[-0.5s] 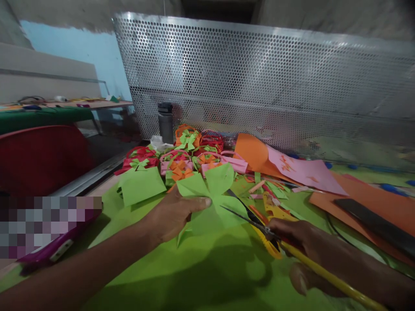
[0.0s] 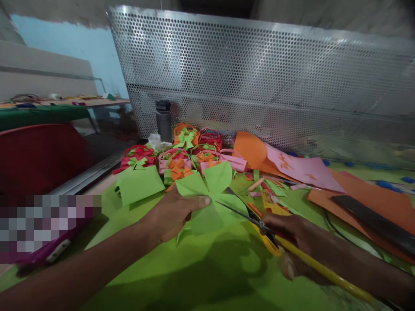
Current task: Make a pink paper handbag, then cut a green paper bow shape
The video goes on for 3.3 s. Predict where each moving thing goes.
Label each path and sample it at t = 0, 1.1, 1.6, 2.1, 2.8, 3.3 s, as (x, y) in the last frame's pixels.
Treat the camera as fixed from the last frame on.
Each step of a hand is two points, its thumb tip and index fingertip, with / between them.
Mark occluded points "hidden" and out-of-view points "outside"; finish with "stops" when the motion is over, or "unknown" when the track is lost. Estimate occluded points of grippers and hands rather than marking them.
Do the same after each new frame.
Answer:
yellow-handled scissors: (274, 237) (271, 235) (267, 235) (265, 232) stops
left hand: (221, 201)/(218, 199) (219, 202)/(219, 196) (218, 203)/(218, 198) (217, 201)/(218, 190) (216, 201)/(215, 197) (216, 201)/(215, 196)
right hand: (268, 270)/(275, 248) (263, 264)/(275, 255) (258, 265)/(270, 251) (255, 248)/(269, 248) (255, 248)/(262, 248) (252, 251)/(264, 248)

